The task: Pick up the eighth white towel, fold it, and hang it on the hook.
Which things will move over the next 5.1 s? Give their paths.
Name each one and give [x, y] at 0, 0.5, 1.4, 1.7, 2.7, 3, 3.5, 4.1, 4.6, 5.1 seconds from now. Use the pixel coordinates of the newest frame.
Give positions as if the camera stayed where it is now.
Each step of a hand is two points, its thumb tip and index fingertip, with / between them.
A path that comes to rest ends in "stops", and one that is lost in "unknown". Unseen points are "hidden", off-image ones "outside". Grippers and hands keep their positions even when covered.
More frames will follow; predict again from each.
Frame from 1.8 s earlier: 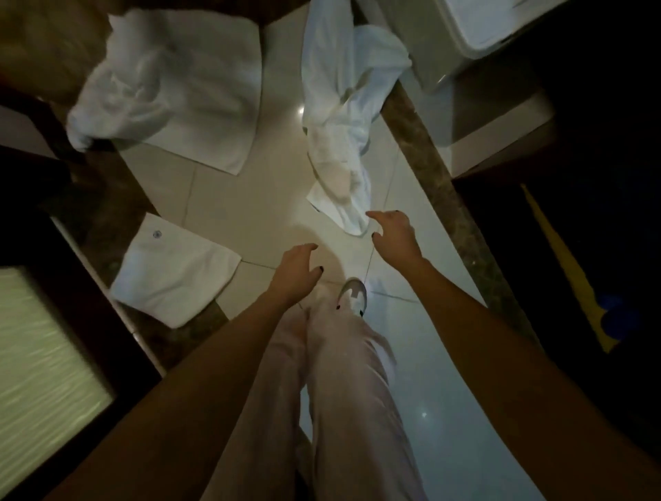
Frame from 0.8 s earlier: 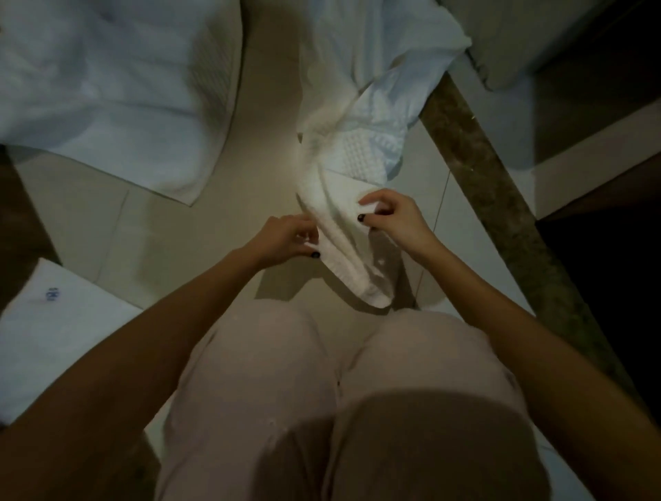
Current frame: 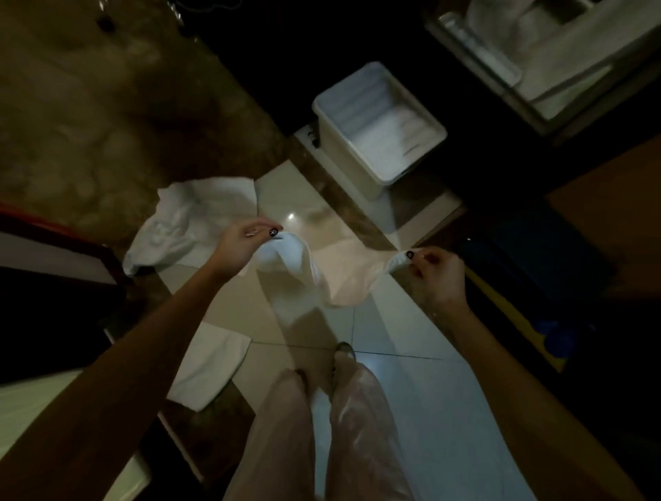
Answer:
white textured towel: [341, 269] [405, 421] outside outside outside outside outside outside outside outside
left hand: [271, 232]/[279, 227] [369, 302]/[381, 291] unknown
right hand: [414, 262]/[410, 268] [629, 411]/[621, 405] unknown

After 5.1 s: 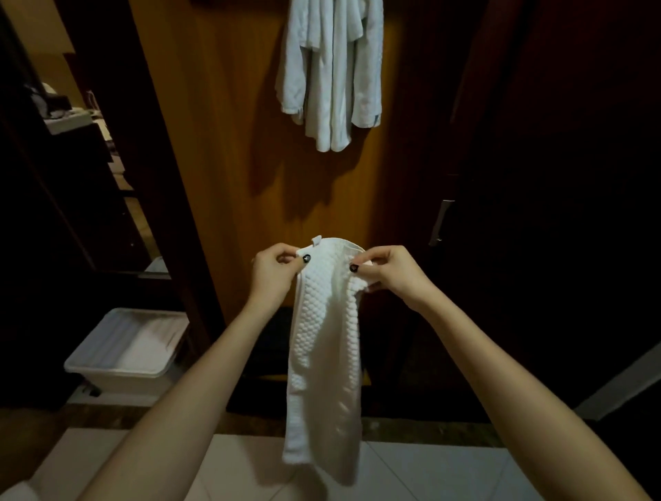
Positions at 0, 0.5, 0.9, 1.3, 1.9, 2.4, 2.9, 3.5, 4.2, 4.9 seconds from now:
white textured towel: [325, 356] [317, 345] [310, 339] [316, 333] [345, 316] [373, 270] [377, 264] [378, 267] [367, 268] [386, 272]
left hand: [304, 258]/[303, 257] [314, 230]/[317, 225] [321, 230]/[322, 208] [299, 223]/[299, 200] [328, 213]/[330, 190] [354, 106]/[352, 73] [347, 169]/[347, 176] [359, 205]/[353, 226] [355, 193]/[345, 155] [375, 221]/[382, 183]
right hand: [353, 269]/[350, 266] [321, 234]/[328, 240] [321, 217]/[333, 218] [353, 240]/[349, 233] [372, 176]/[371, 142] [396, 199]/[384, 194] [405, 148]/[399, 143] [415, 148]/[415, 150] [412, 133]/[412, 131] [432, 149]/[422, 133]

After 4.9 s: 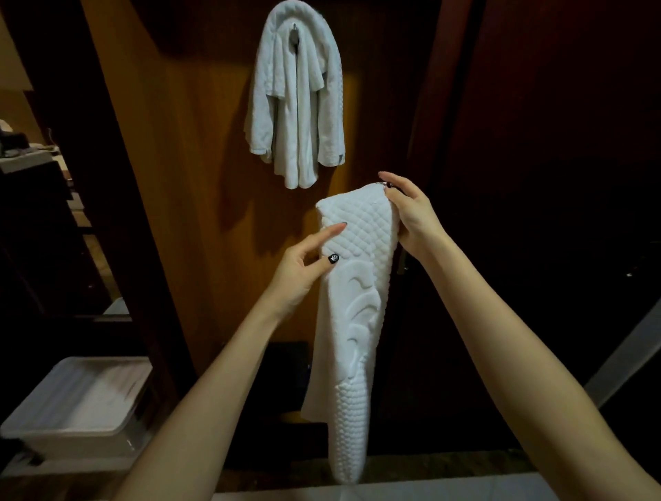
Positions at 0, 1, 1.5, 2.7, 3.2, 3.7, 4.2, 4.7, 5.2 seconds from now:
white textured towel: [353, 305] [350, 309] [353, 308] [362, 313] [351, 318] [351, 301] [358, 338] [358, 318] [357, 334]
left hand: [340, 256]/[344, 222] [325, 258]/[320, 273] [328, 297]/[336, 290] [349, 271]/[348, 255] [334, 255]/[333, 252] [348, 257]/[340, 257] [347, 259]/[342, 236] [342, 261]/[349, 248] [347, 247]/[319, 213]
right hand: [388, 189]/[379, 175] [374, 219]/[375, 194] [387, 195]/[388, 173] [392, 200]/[391, 179] [395, 196]/[395, 176] [392, 193]/[394, 174] [395, 236]/[389, 247] [394, 250]/[395, 228] [374, 251]/[377, 226]

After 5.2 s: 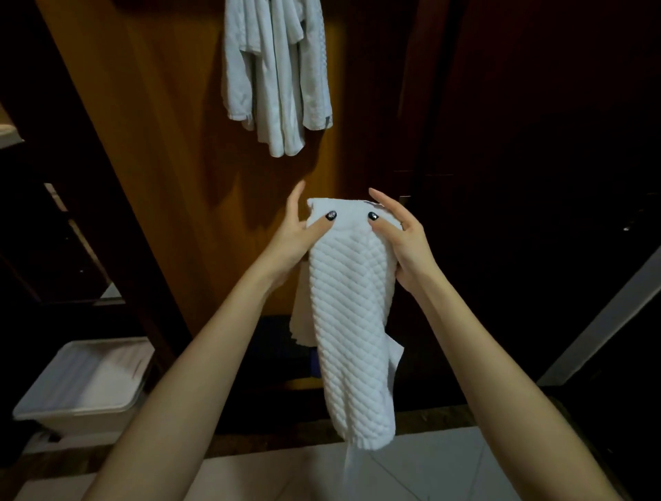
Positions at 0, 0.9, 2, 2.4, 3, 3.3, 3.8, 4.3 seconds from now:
white textured towel: [351, 305] [340, 270] [375, 237] [374, 229] [370, 221] [366, 220] [338, 272] [289, 331]
left hand: [337, 215]/[305, 180] [259, 289]/[259, 282] [287, 263]/[296, 241] [300, 258]/[305, 214] [299, 221]/[300, 181] [276, 197]/[250, 163] [328, 149]/[328, 132] [307, 203]/[296, 189]
right hand: [365, 218]/[368, 191] [407, 211]/[414, 197] [439, 190]/[445, 177] [435, 194]/[442, 185] [411, 212]/[416, 208] [407, 212]/[412, 207] [378, 208]/[371, 213] [317, 197]/[317, 190]

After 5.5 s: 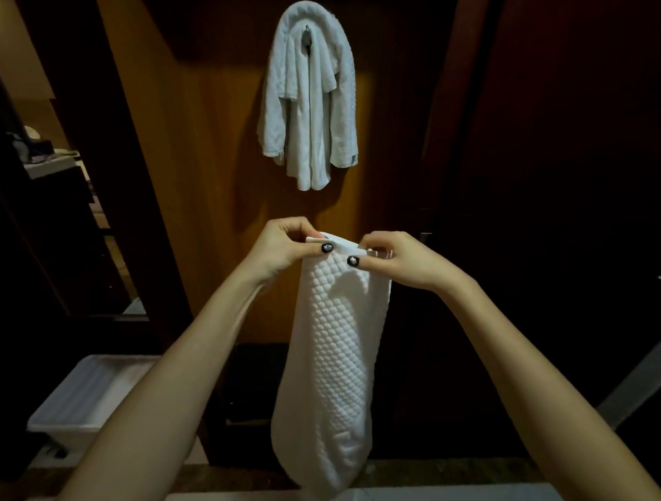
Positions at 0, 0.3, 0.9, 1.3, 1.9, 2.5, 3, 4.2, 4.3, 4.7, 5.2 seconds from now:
white textured towel: [333, 362] [314, 361] [315, 344] [350, 336] [334, 367] [313, 361] [341, 362] [324, 364] [324, 357] [341, 341] [360, 281]
left hand: [333, 249]/[325, 245] [284, 236]/[286, 221] [247, 238]/[242, 236] [262, 222]/[258, 219] [343, 238]/[341, 233] [294, 210]/[303, 200] [317, 263]/[315, 260] [330, 235]/[318, 234] [334, 225]/[323, 212] [339, 269]/[329, 207] [342, 169]/[347, 138]
right hand: [346, 257]/[359, 265] [381, 294]/[381, 290] [380, 249]/[394, 254] [394, 210]/[400, 228] [343, 253]/[356, 250] [321, 251]/[335, 257] [334, 249]/[351, 260] [344, 235]/[357, 235] [343, 223]/[359, 225] [362, 185]/[367, 182] [409, 194]/[352, 223]

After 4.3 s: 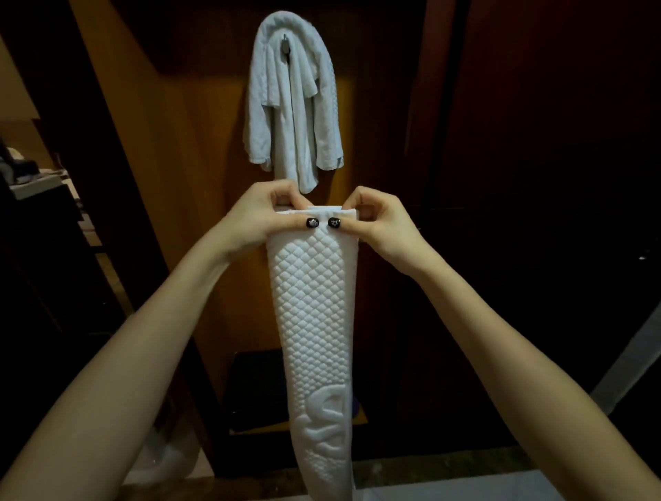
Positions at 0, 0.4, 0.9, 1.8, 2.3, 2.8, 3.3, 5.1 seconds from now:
white textured towel: [318, 351] [334, 335] [349, 277] [348, 322] [356, 327] [355, 308] [345, 239] [275, 6]
left hand: [321, 224]/[309, 212] [328, 266]/[315, 207] [325, 170]/[327, 140] [334, 257]/[326, 226] [308, 221]/[303, 199] [319, 209]/[307, 178] [288, 150]/[264, 111] [216, 6]/[214, 2]
right hand: [329, 222]/[345, 223] [345, 184]/[350, 181] [391, 191]/[339, 222] [360, 232]/[355, 223] [352, 257]/[341, 247] [373, 222]/[362, 210] [351, 195]/[345, 196] outside

